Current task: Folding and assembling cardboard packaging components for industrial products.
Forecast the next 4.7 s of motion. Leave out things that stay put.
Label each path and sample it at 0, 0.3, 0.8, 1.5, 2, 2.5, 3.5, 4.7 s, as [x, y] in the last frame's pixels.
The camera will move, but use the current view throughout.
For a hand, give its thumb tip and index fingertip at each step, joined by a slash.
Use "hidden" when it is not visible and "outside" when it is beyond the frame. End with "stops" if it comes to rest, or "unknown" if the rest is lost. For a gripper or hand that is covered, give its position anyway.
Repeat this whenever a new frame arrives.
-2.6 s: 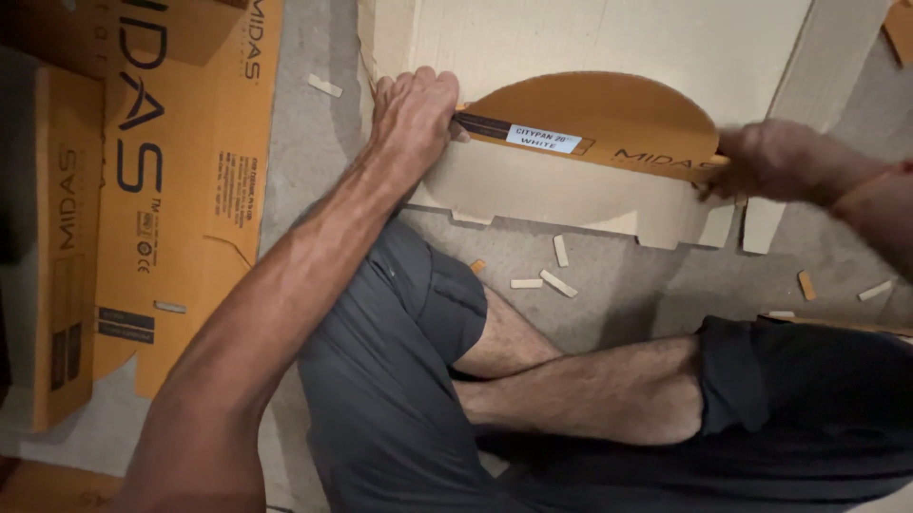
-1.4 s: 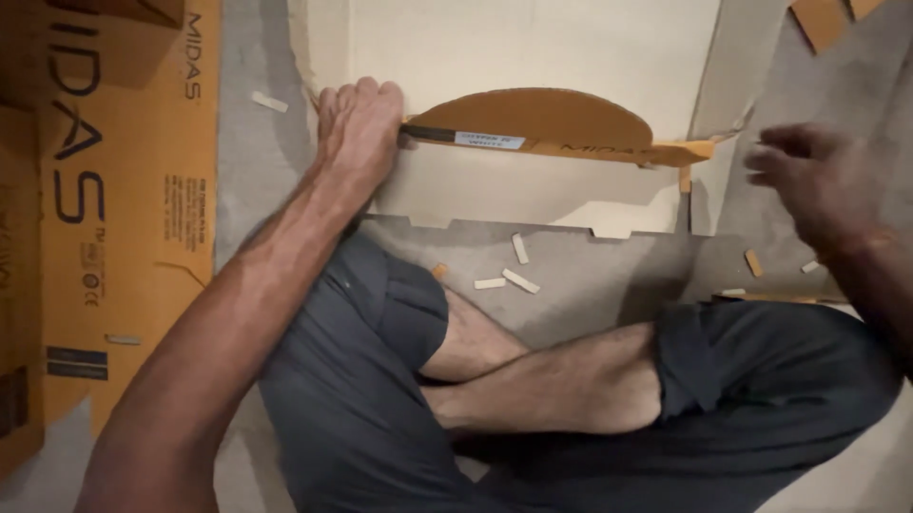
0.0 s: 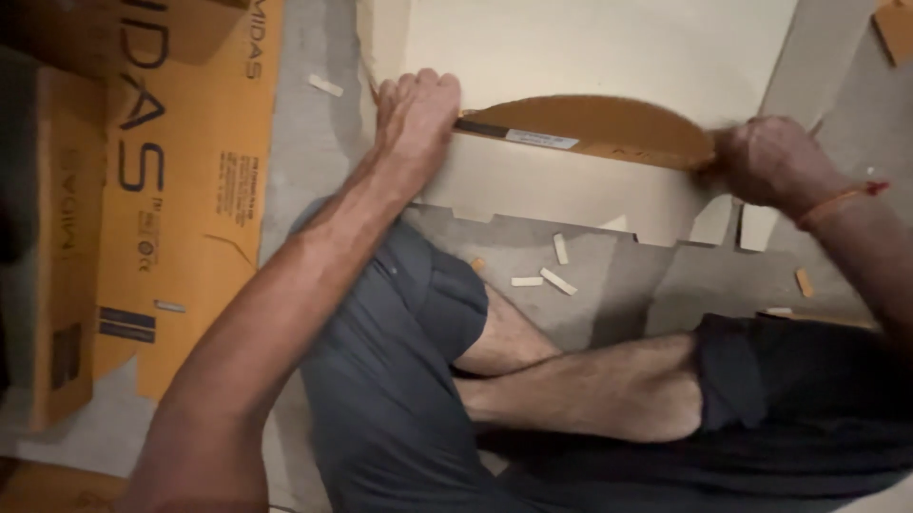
orange and cream MIDAS cardboard box tray: [592, 60] [603, 32] outside outside outside [626, 11] [634, 24] outside
left hand: [439, 109]/[445, 101] [434, 111]/[440, 111] [435, 6]/outside [449, 36]/[426, 15] [449, 46]/outside [449, 49]/outside [442, 155]/[450, 140] outside
right hand: [701, 172]/[709, 157] [700, 185]/[706, 173] [803, 147]/[807, 159] [770, 147]/[748, 147] [733, 218]/[752, 185] [695, 211]/[691, 197] [691, 210]/[691, 199] [824, 134]/[834, 140]

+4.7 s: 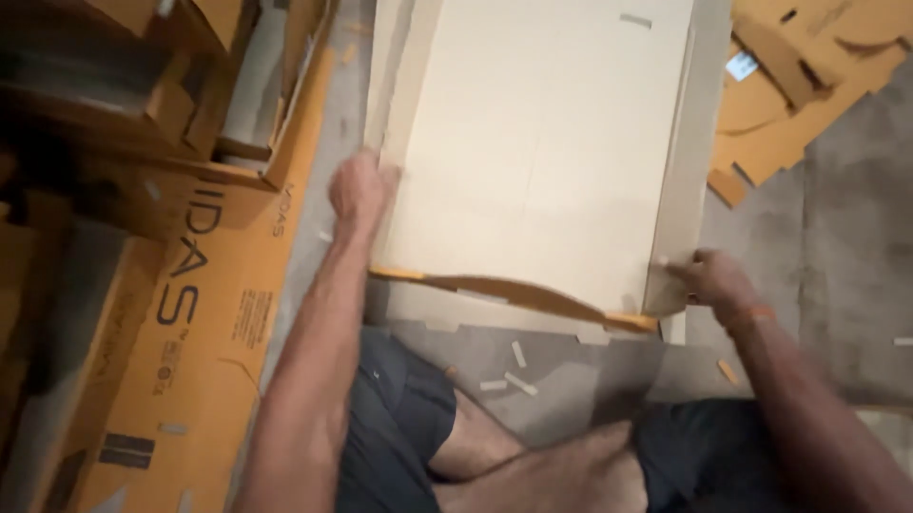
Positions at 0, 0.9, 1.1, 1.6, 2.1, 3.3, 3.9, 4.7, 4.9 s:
orange and cream MIDAS cardboard box tray: [542, 143] [587, 166] [574, 160] [563, 186] [487, 204] [505, 223] [505, 220] [491, 208] [492, 198]
left hand: [397, 172]/[374, 166] [507, 111]/[510, 89] [461, 84]/[461, 64] [405, 119]/[401, 111] [340, 205]/[335, 199] [484, 276]/[475, 260] [510, 318]/[497, 264] [499, 271]/[494, 243] [501, 240]/[493, 200]
right hand: [669, 260]/[684, 264] [623, 309]/[618, 320] [566, 289]/[576, 303] [548, 284]/[583, 276] [570, 261]/[613, 218] [531, 289]/[553, 271] [569, 252]/[601, 222] [509, 298]/[530, 276] [495, 287]/[523, 236]

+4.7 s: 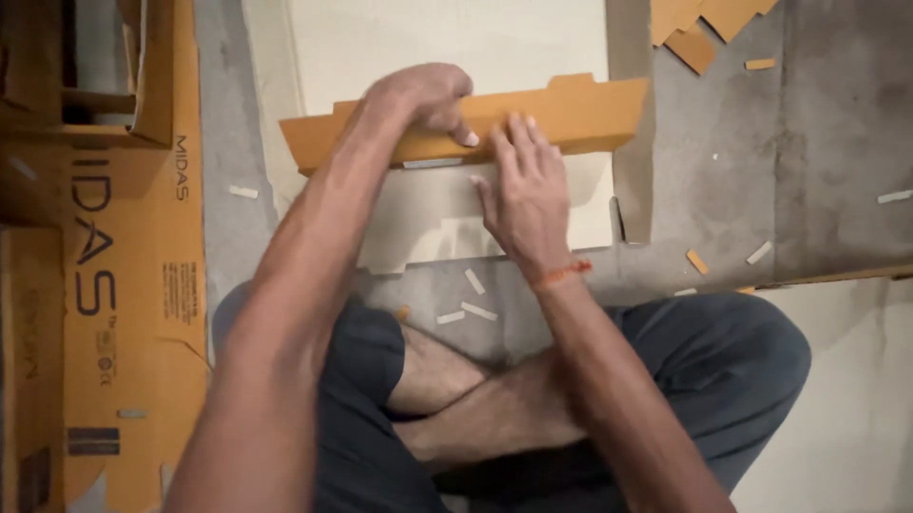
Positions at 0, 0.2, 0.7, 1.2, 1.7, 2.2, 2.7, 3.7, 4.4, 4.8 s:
orange and cream MIDAS cardboard box tray: [454, 60] [457, 49] [464, 48] [467, 77] [451, 111] [455, 126] [458, 128] [443, 140] [446, 139] [434, 149]
left hand: [472, 144]/[465, 110] [473, 106]/[460, 55] [491, 98]/[471, 41] [491, 223]/[502, 215] [479, 276]/[515, 245] [482, 275]/[515, 244] [486, 271]/[511, 242] [291, 193]/[274, 177] [244, 206]/[259, 191] [275, 210]/[278, 202]
right hand: [484, 174]/[507, 144] [471, 165]/[498, 96] [486, 137]/[512, 89] [699, 170]/[664, 120] [638, 219]/[628, 197] [626, 223]/[604, 185] [606, 197]/[608, 183] [610, 203]/[609, 185] [611, 206]/[604, 192] [589, 202]/[588, 186]

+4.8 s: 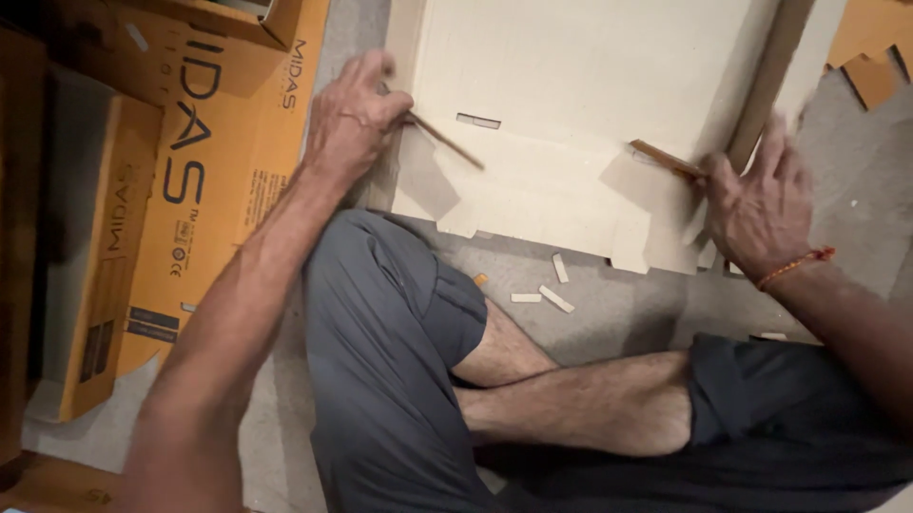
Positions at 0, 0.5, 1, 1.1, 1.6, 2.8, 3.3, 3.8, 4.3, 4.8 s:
orange and cream MIDAS cardboard box tray: [578, 88] [572, 90] [569, 95] [569, 99] [583, 90] [602, 78] [585, 63] [584, 69] [622, 72] [642, 16]
left hand: [400, 112]/[406, 104] [412, 111]/[411, 111] [442, 131]/[427, 117] [459, 162]/[425, 124] [455, 182]/[421, 147] [500, 83]/[483, 54] [627, 155]/[635, 150] [630, 157]/[626, 157] [563, 149]/[571, 147] [512, 157]/[506, 128]
right hand: [712, 186]/[715, 169] [709, 176]/[707, 180] [634, 282]/[678, 209] [639, 273]/[678, 210] [696, 185]/[709, 195] [631, 191]/[671, 153] [668, 172]/[669, 156] [652, 178]/[675, 170] [683, 186]/[673, 171] [684, 183]/[684, 171]

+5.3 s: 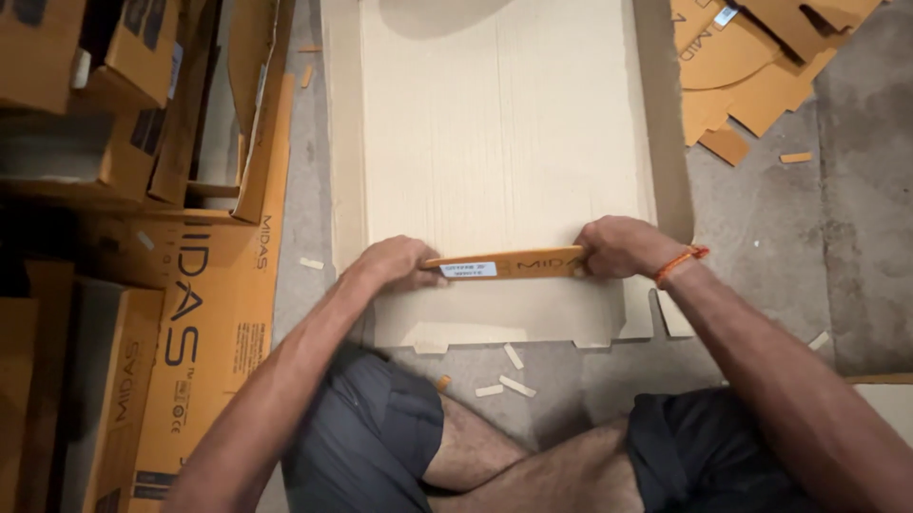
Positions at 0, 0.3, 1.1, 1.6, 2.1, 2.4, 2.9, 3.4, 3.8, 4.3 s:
orange and cream MIDAS cardboard box tray: [502, 121] [497, 141] [479, 159] [471, 171] [469, 156] [470, 142] [481, 144] [460, 181] [474, 172] [478, 140]
left hand: [446, 287]/[440, 272] [446, 283]/[425, 289] [405, 276]/[371, 257] [400, 274]/[376, 270] [397, 271]/[375, 268] [399, 278]/[377, 269] [392, 277]/[385, 263] [397, 294]/[392, 284] [399, 292]/[403, 290] [337, 196]/[321, 204]
right hand: [586, 271]/[587, 263] [581, 275]/[581, 267] [648, 257]/[660, 234] [629, 259]/[637, 239] [614, 276]/[623, 262] [578, 282]/[575, 266] [571, 282]/[576, 271] [551, 289]/[554, 274] [558, 295]/[554, 282] [635, 215]/[658, 208]

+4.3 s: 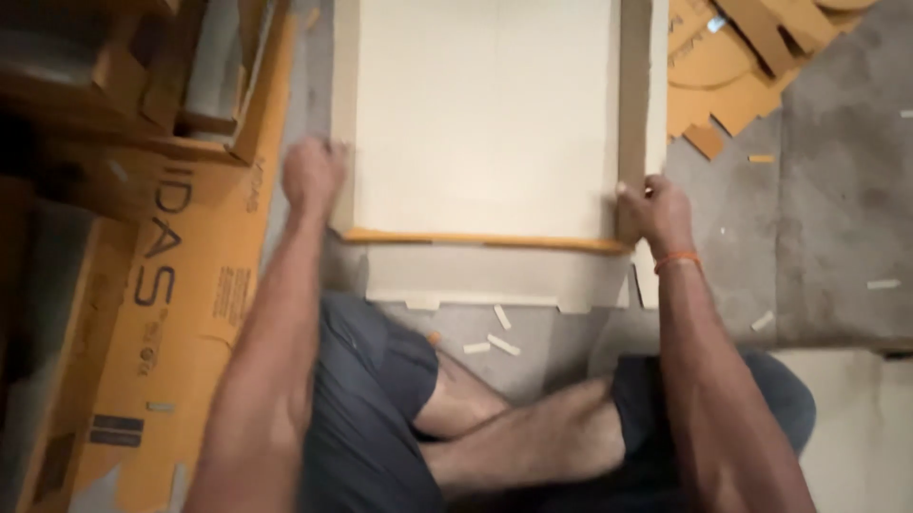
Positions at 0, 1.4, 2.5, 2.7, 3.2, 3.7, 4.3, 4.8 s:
orange and cream MIDAS cardboard box tray: [488, 103] [554, 166] [486, 150] [492, 151] [513, 125] [507, 103] [507, 123] [516, 127]
left hand: [341, 145]/[323, 153] [367, 120]/[350, 117] [425, 275]/[407, 251] [397, 264]/[407, 252] [400, 254]/[404, 254] [402, 254]/[407, 243] [399, 267]/[404, 249] [401, 262]/[395, 251]
right hand: [627, 191]/[647, 186] [643, 264]/[657, 248] [603, 253]/[592, 240] [603, 254]/[592, 241] [617, 246]/[610, 250] [608, 240]/[613, 231] [611, 251]/[610, 241] [610, 273]/[602, 260]

